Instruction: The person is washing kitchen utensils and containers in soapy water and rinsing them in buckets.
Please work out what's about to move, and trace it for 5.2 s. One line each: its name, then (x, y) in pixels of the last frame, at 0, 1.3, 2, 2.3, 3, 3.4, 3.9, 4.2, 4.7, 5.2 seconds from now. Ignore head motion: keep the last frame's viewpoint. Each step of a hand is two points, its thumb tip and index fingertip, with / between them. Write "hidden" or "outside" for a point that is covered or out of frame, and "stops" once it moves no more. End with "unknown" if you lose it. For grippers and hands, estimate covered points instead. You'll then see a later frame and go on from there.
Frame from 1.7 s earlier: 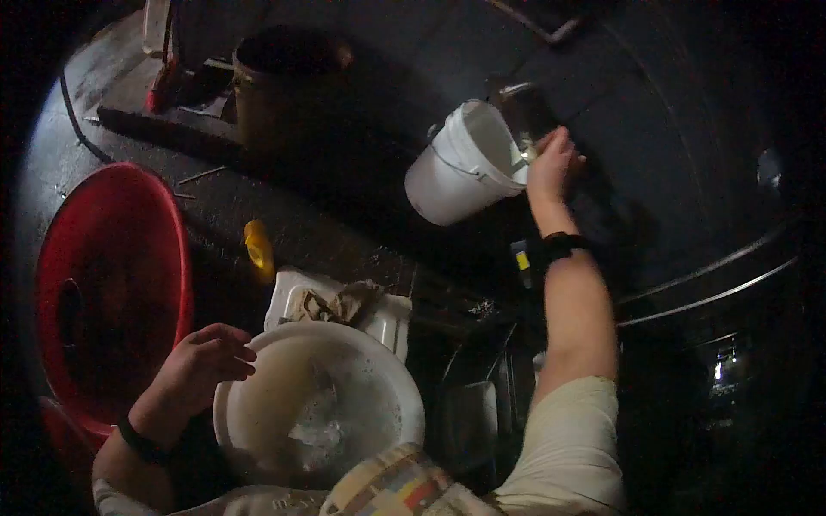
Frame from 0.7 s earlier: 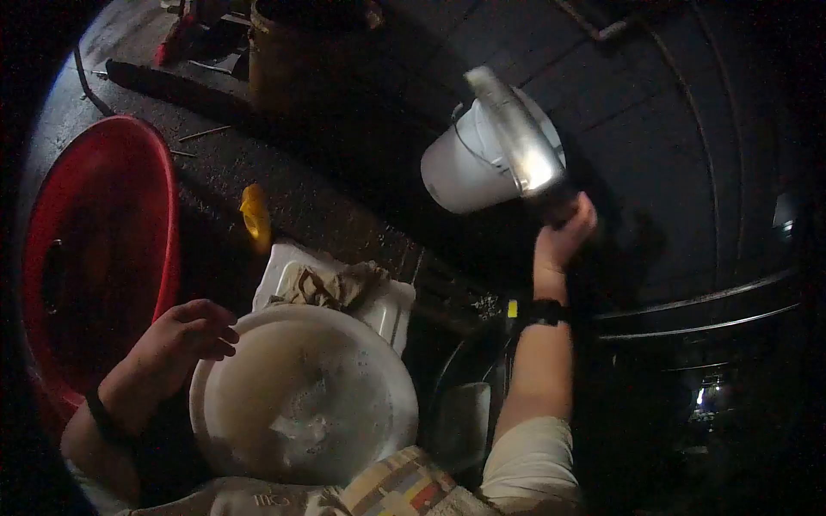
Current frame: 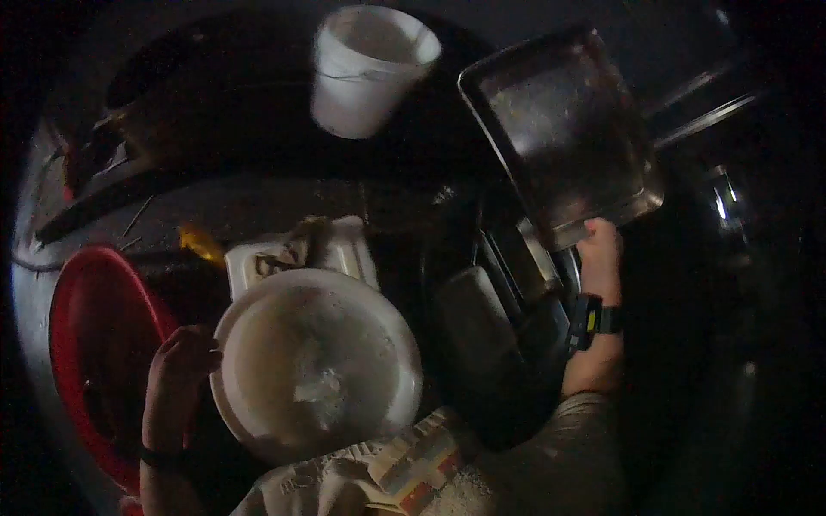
rectangular steel tray: (561, 135) (538, 275) (516, 269) stops
white dishcloth: (319, 390) (319, 390) (319, 390) (319, 390) (319, 390) (319, 390) (319, 390) (319, 390) (340, 355) (332, 348)
clear plastic container: (545, 333) (545, 333) (545, 333) (545, 333) (532, 337) (536, 337) hidden hidden hidden (526, 374)
left hand: (201, 344)/(207, 336) (231, 351)/(242, 346) (224, 437)/(229, 412) (235, 459)/(239, 442) (309, 396)/(308, 391) (297, 401)/(297, 394) (241, 467)/(242, 451) (251, 483)/(256, 472) (305, 447)/(311, 441) (303, 427)/(304, 419)
right hand: (591, 243)/(595, 228) (561, 312)/(562, 306) (510, 386)/(507, 387) (525, 405)/(523, 405) (491, 358)/(491, 357) (526, 351)/(529, 346) (432, 474)/(413, 449) (319, 427)/(320, 411) (339, 387)/(348, 353) (336, 369)/(339, 346)

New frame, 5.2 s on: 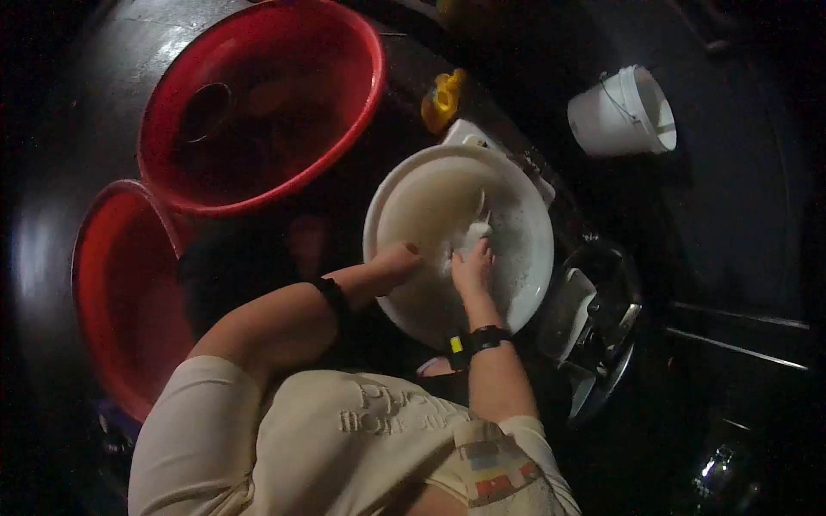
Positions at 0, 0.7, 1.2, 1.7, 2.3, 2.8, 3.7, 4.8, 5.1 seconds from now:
metal tongs with spoon tips: (467, 232) (466, 252) (458, 267) (455, 246) (474, 271) (448, 259) (444, 256) (449, 295) hidden
white dishcloth: (474, 239) (453, 254) (479, 253) (450, 267) (477, 268) (441, 270) (470, 265) (474, 302) (475, 297)
left hand: (420, 261)/(419, 260) (448, 294)/(444, 292) (419, 268)/(413, 269) (399, 232)/(399, 243) (428, 294)/(418, 308) (417, 304)/(412, 309) (403, 297)/(398, 291) (420, 336)/(417, 323) (441, 322)/(452, 300)
right hand: (464, 254)/(486, 240) (463, 255)/(459, 248) (498, 263)/(502, 261) (465, 271)/(465, 268) (482, 254)/(481, 249) (433, 262)/(435, 260) (489, 260)/(482, 252) (466, 281)/(454, 272) (377, 271)/(382, 264)

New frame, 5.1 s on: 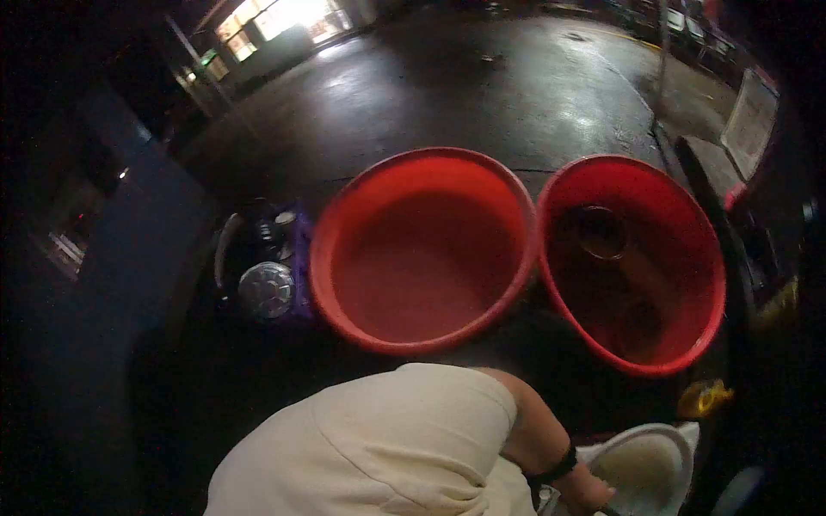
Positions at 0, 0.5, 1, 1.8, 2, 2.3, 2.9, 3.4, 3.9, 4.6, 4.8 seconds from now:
metal tongs with spoon tips: hidden hidden hidden (586, 513) (590, 499) (589, 502) (586, 508) (607, 489) (588, 500) (651, 276) (651, 276)
left hand: outside/(612, 514) (591, 494)/(596, 487) (583, 495)/(586, 490) (550, 512)/(557, 509) (561, 506)/(570, 504) (566, 510)/(572, 511) (591, 508)/outside (604, 505)/(605, 510) outside (668, 415)/(664, 417) (622, 480)/(625, 473)
right hand: (588, 452)/(589, 449) (582, 450)/(584, 450) (608, 512)/(606, 508) outside outside outside/(616, 510) outside outside outside (593, 513)/outside (574, 503)/(596, 503)

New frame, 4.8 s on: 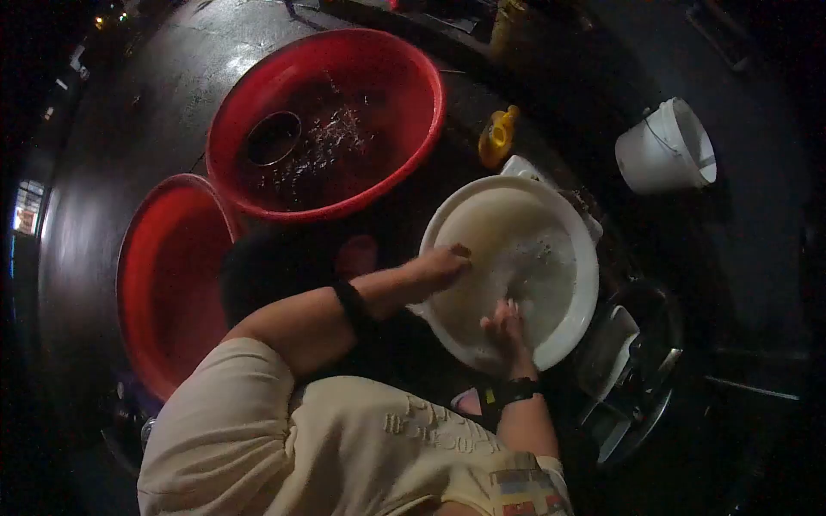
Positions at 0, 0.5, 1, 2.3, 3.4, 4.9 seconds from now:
slim metal tongs: hidden hidden (497, 272) (466, 297) (462, 278) (333, 130)
white dishcloth: (507, 307) (493, 306) (495, 274) (528, 294) (504, 312) (495, 306)
left hand: (470, 270)/(472, 261) (473, 282)/(465, 279) (492, 299)/(483, 307) (455, 330)/(462, 323) (473, 293)/(470, 284) (478, 302)/(474, 303)
right hand: (483, 317)/(503, 296) (494, 305)/(493, 302) (501, 295)/(498, 291) (536, 281)/(534, 280) (507, 297)/(511, 297) (505, 298)/(508, 294)

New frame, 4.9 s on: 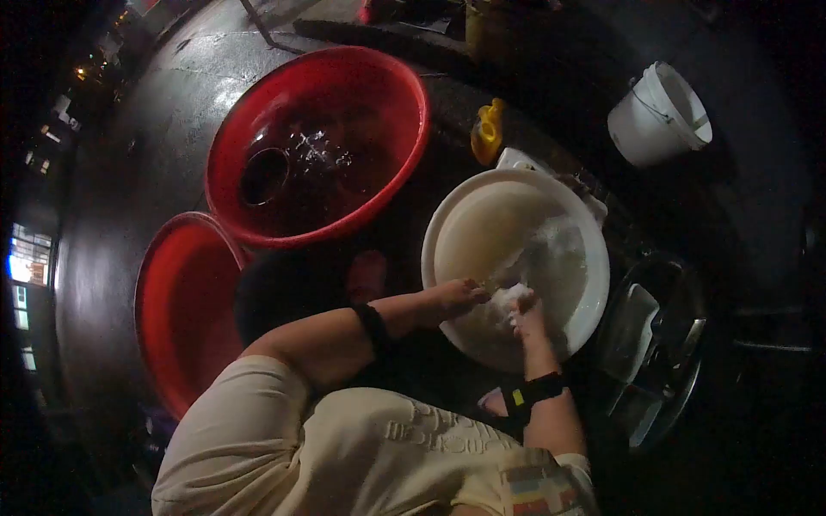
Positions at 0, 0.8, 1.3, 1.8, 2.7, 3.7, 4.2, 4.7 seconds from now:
metal tongs with spoon tips: (497, 284) (471, 312) (516, 321) (496, 291) (533, 303) (508, 289) (511, 291) (324, 155)
white dishcloth: (508, 302) (514, 296) (537, 324) (518, 296) (560, 307) (490, 289) (539, 306) (563, 315)
left hand: (486, 300)/(484, 301) (452, 307)/(450, 303) (474, 314)/(479, 307) (465, 310)/(463, 301) (483, 313)/(485, 307) (470, 310)/(471, 302) (472, 289)/(471, 278) (362, 185)/(362, 182)
right hand: (517, 292)/(520, 287) (509, 304)/(498, 297) (525, 308)/(527, 297) (523, 289)/(517, 284) (562, 294)/(561, 294) (488, 295)/(493, 287) (564, 295)/(565, 296) (622, 317)/(626, 304)

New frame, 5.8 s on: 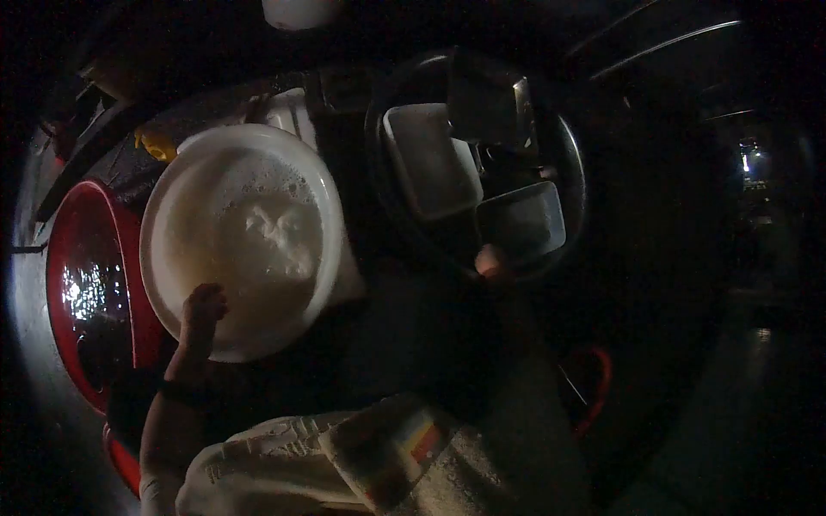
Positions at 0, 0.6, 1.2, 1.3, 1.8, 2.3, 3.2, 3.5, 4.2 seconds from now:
clear plastic container: (521, 223) (506, 215) (454, 207) (459, 209) (473, 218) (570, 181) (187, 233) (198, 232) (202, 233)
white plastic container: (432, 160) (432, 160) (432, 160) (432, 160) (432, 160) (432, 160) (399, 113) (412, 124) (474, 214)
left hand: (216, 293)/(219, 288) (234, 293)/(236, 285) (229, 289)/(231, 284) (227, 286)/(228, 282) (230, 290)/(231, 284) (189, 257)/(195, 250) (134, 254)/(153, 251) (156, 252)/(164, 249) (163, 254)/(168, 247)
right hand: (478, 248)/(485, 244) (506, 217)/(496, 219) (415, 227)/(420, 232) (431, 224)/(436, 228) (434, 231)/(437, 231) (599, 194)/(587, 179) (383, 173)/(391, 144) (399, 179)/(403, 167) (471, 228)/(475, 217)

